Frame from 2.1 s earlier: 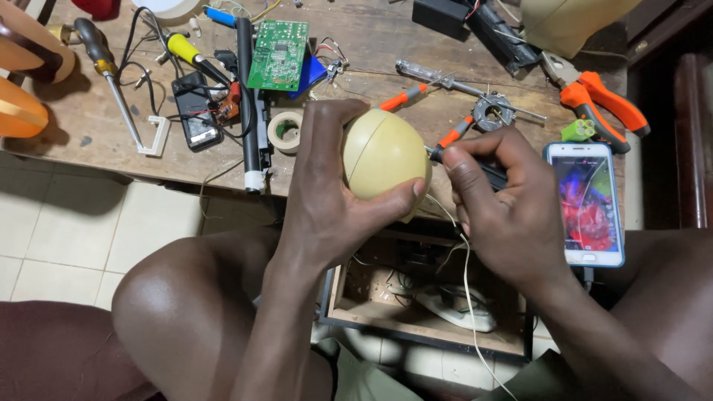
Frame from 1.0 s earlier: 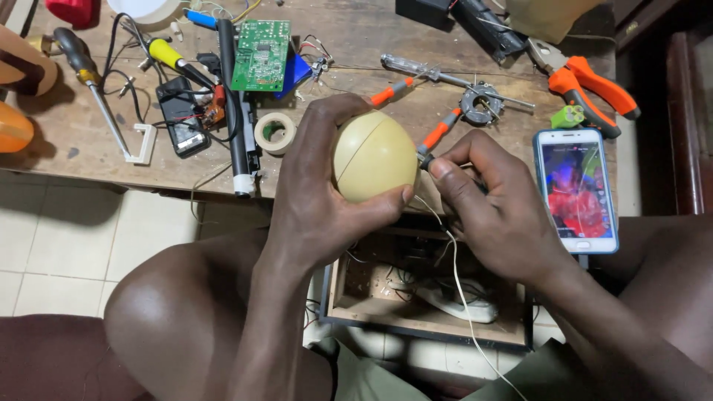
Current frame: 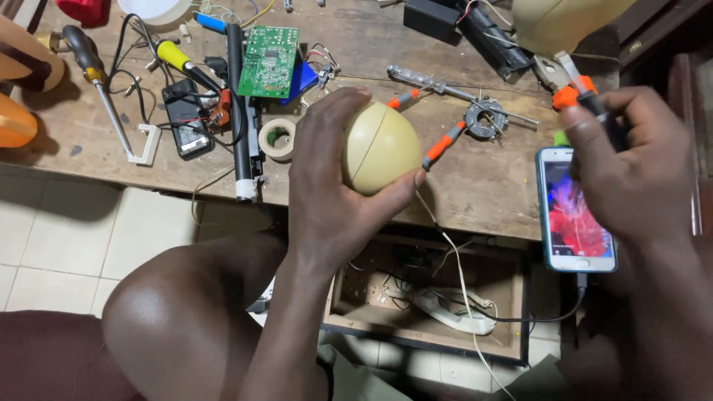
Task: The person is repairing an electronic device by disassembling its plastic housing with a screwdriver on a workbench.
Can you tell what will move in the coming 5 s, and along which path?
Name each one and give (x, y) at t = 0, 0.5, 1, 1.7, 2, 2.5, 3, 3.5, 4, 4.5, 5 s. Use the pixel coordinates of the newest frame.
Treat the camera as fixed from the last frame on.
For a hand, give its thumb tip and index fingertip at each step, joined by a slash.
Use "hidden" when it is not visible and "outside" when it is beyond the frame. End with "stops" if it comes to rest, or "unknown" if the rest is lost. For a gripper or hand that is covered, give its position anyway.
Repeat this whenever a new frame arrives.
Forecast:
cream egg-shaped speaker: (381, 149) (379, 146) (381, 141) (374, 124) (370, 152) stops
black-handled screwdriver: (595, 107) (582, 134) (539, 132) (506, 133) (558, 107) (583, 105) (563, 111) (577, 112) (560, 95) (559, 95) (597, 101)
ring magnet with screws: (486, 119) (486, 119) (486, 119) (481, 116) (485, 122) (504, 125) (484, 121) (500, 124) (483, 108) (479, 103) (511, 106)
orange and grey precision screwdriver: (444, 144) (444, 144) (444, 144) (444, 144) (480, 89) (524, 65) (493, 32) (406, 34) (380, 36) (350, 38) (350, 38)
clear tester screwdriver: (429, 84) (429, 84) (429, 84) (429, 84) (429, 84) (429, 84) (429, 84) (429, 84) (440, 80) (426, 88) (403, 58)
left hand: (418, 173)/(367, 97) (425, 172)/(379, 96) (386, 151)/(377, 130) (430, 166)/(418, 159) (478, 191)/(484, 179) (493, 88)/(458, 96) (501, 40)/(475, 63) (412, 32)/(392, 35) (426, 91)/(454, 73) (412, 99)/(420, 91) (415, 78)/(424, 69)
right hand: (573, 110)/(585, 117) (552, 124)/(567, 130) (515, 137)/(541, 130) (482, 137)/(512, 134) (497, 120)/(532, 133) (515, 121)/(553, 134) (499, 125)/(516, 142) (513, 119)/(559, 143) (496, 100)/(529, 114) (498, 93)/(522, 108) (546, 96)/(532, 103)

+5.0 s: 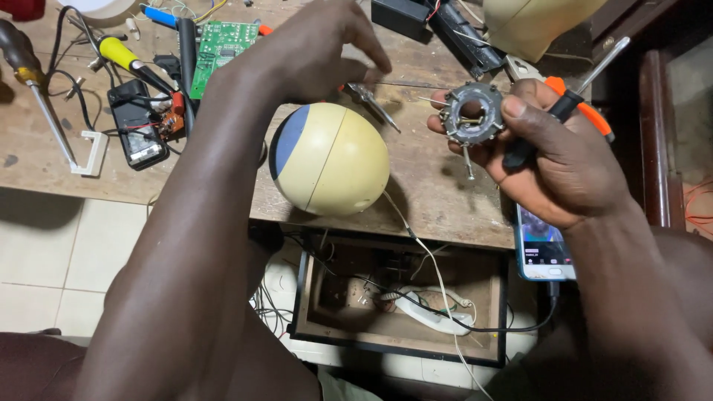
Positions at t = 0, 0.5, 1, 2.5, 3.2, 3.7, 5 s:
black-handled screwdriver: (561, 109) (581, 113) (603, 109) (539, 120) (535, 125) (550, 130) (559, 114)
ring magnet with screws: (472, 114) (492, 111) (513, 106) (471, 133) (462, 122) stops
small screw: hidden hidden hidden hidden (510, 51) (522, 74) (534, 64)
left hand: (378, 79)/(387, 69) (443, 121)/(431, 113) (474, 93)/(459, 85) (503, 79)/(509, 77) (501, 39)/(519, 32) (528, 61)/(532, 40) (422, 22)/(390, 25)
right hand: (508, 103)/(495, 110) (530, 105)/(532, 118) (541, 96)/(565, 122) (486, 123)/(515, 127) (492, 118)/(529, 110) (514, 130)/(544, 107) (544, 131)/(555, 116)

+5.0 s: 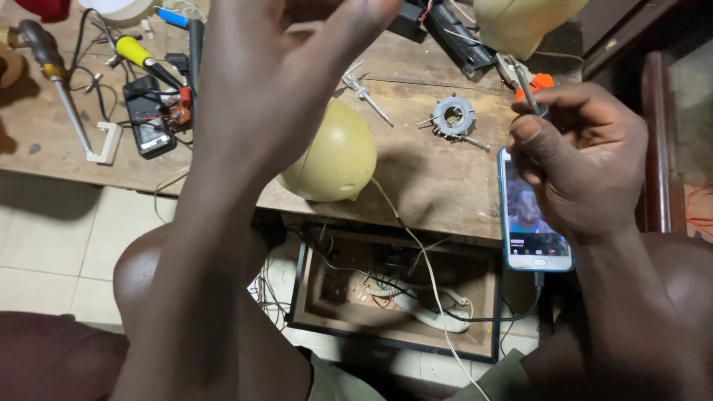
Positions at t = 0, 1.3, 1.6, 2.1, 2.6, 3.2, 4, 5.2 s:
cream egg-shaped speaker: (332, 154) (279, 135) (293, 157) (276, 151) (274, 156) (287, 159) (308, 161) (319, 162)
black-handled screwdriver: (535, 107) (482, 158) (473, 170) (447, 222) (435, 252) (405, 262) (383, 260) (362, 246)
small screw: (511, 59) (444, 112) (434, 127) (388, 206) (350, 230) (331, 232) hidden hidden
left hand: (381, 13)/(362, 19) (279, 146)/(221, 111) (271, 152)/(263, 115) (266, 153)/(242, 102) (263, 148)/(250, 110) (291, 155)/(255, 116) (310, 156)/(277, 119) (317, 160)/(281, 117)
right hand: (520, 122)/(533, 109) (465, 174)/(473, 148) (461, 186)/(462, 157) (442, 240)/(426, 208) (418, 264)/(427, 237) (393, 262)/(400, 253) (380, 259)/(377, 245) (369, 264)/(366, 248)

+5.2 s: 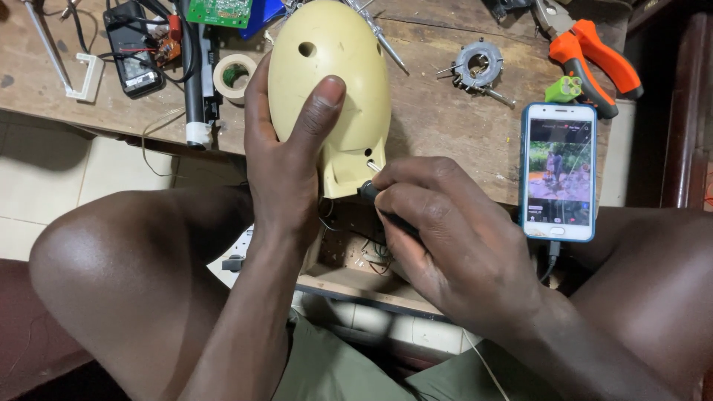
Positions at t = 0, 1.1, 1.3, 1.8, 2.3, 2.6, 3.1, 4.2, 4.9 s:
cream egg-shaped speaker: (332, 94) (327, 93) (329, 94) (330, 91) (311, 80) (306, 78) (315, 77) (303, 61) (291, 58)
black-handled screwdriver: (377, 198) (371, 192) (380, 191) (374, 189) (360, 174) (363, 171) (369, 172) (393, 176) (418, 176)
left hand: (331, 89)/(286, 46) (332, 94)/(271, 50) (334, 91)/(272, 49) (335, 89)/(274, 47) (307, 73)/(258, 44) (297, 68)/(256, 42) (309, 65)/(275, 45) (275, 104)/(253, 61) (237, 91)/(258, 42)
right hand: (384, 219)/(382, 200) (370, 213)/(378, 187) (369, 210)/(382, 181) (357, 212)/(376, 183) (353, 193)/(367, 169) (343, 180)/(368, 164) (339, 183)/(372, 167) (356, 177)/(388, 150) (398, 186)/(430, 158)

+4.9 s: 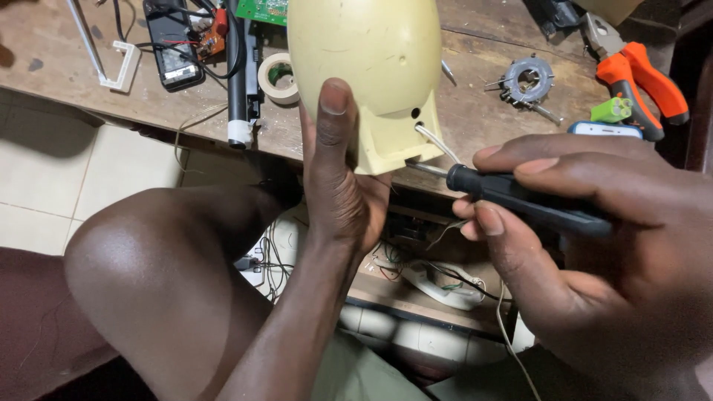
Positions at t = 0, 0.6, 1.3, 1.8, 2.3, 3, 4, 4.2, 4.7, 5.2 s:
cream egg-shaped speaker: (368, 65) (367, 66) (370, 66) (361, 60) (371, 65) (383, 75) (385, 68) (377, 67) (390, 65) (399, 72)
black-handled screwdriver: (508, 194) (497, 209) (480, 199) (502, 190) (480, 189) (488, 187) (486, 187) (453, 176) (454, 176) (462, 173)
left hand: (332, 98)/(321, 45) (323, 98)/(341, 43) (340, 100)/(314, 53) (326, 87)/(319, 45) (341, 93)/(321, 58) (382, 107)/(309, 50) (395, 107)/(303, 44) (382, 99)/(305, 52) (388, 96)/(336, 54) (403, 103)/(347, 68)
right hand: (483, 202)/(524, 176) (479, 227)/(509, 201) (463, 222)/(480, 194) (484, 198)/(528, 176) (464, 206)/(487, 180) (464, 193)/(480, 164) (459, 182)/(490, 157) (456, 198)/(458, 164) (450, 190)/(457, 160) (451, 181)/(463, 155)

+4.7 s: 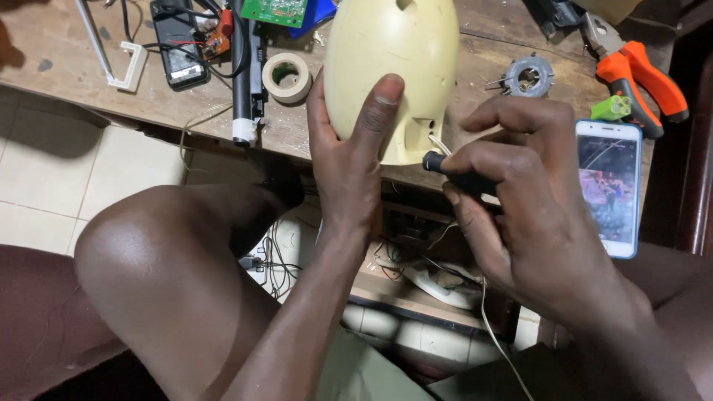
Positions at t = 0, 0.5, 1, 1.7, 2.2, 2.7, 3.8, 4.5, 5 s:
cream egg-shaped speaker: (392, 65) (401, 71) (405, 55) (412, 56) (392, 55) (387, 55) (405, 60) (414, 62) (414, 62)
black-handled screwdriver: (455, 173) (463, 170) (472, 167) (478, 169) (514, 167) (494, 181) (488, 173) (479, 161) (492, 161)
left hand: (390, 93)/(339, 54) (405, 101)/(349, 68) (386, 101)/(374, 68) (409, 100)/(371, 62) (367, 90)/(389, 69) (355, 89)/(395, 72) (377, 91)/(406, 71) (400, 101)/(383, 65) (407, 104)/(377, 59)
right hand: (451, 186)/(458, 156) (452, 178)/(463, 151) (452, 180)/(464, 154) (454, 167)/(472, 159) (485, 163)/(534, 140) (460, 179)/(501, 162) (449, 171)/(492, 157) (466, 165)/(480, 147) (474, 162)/(492, 151)

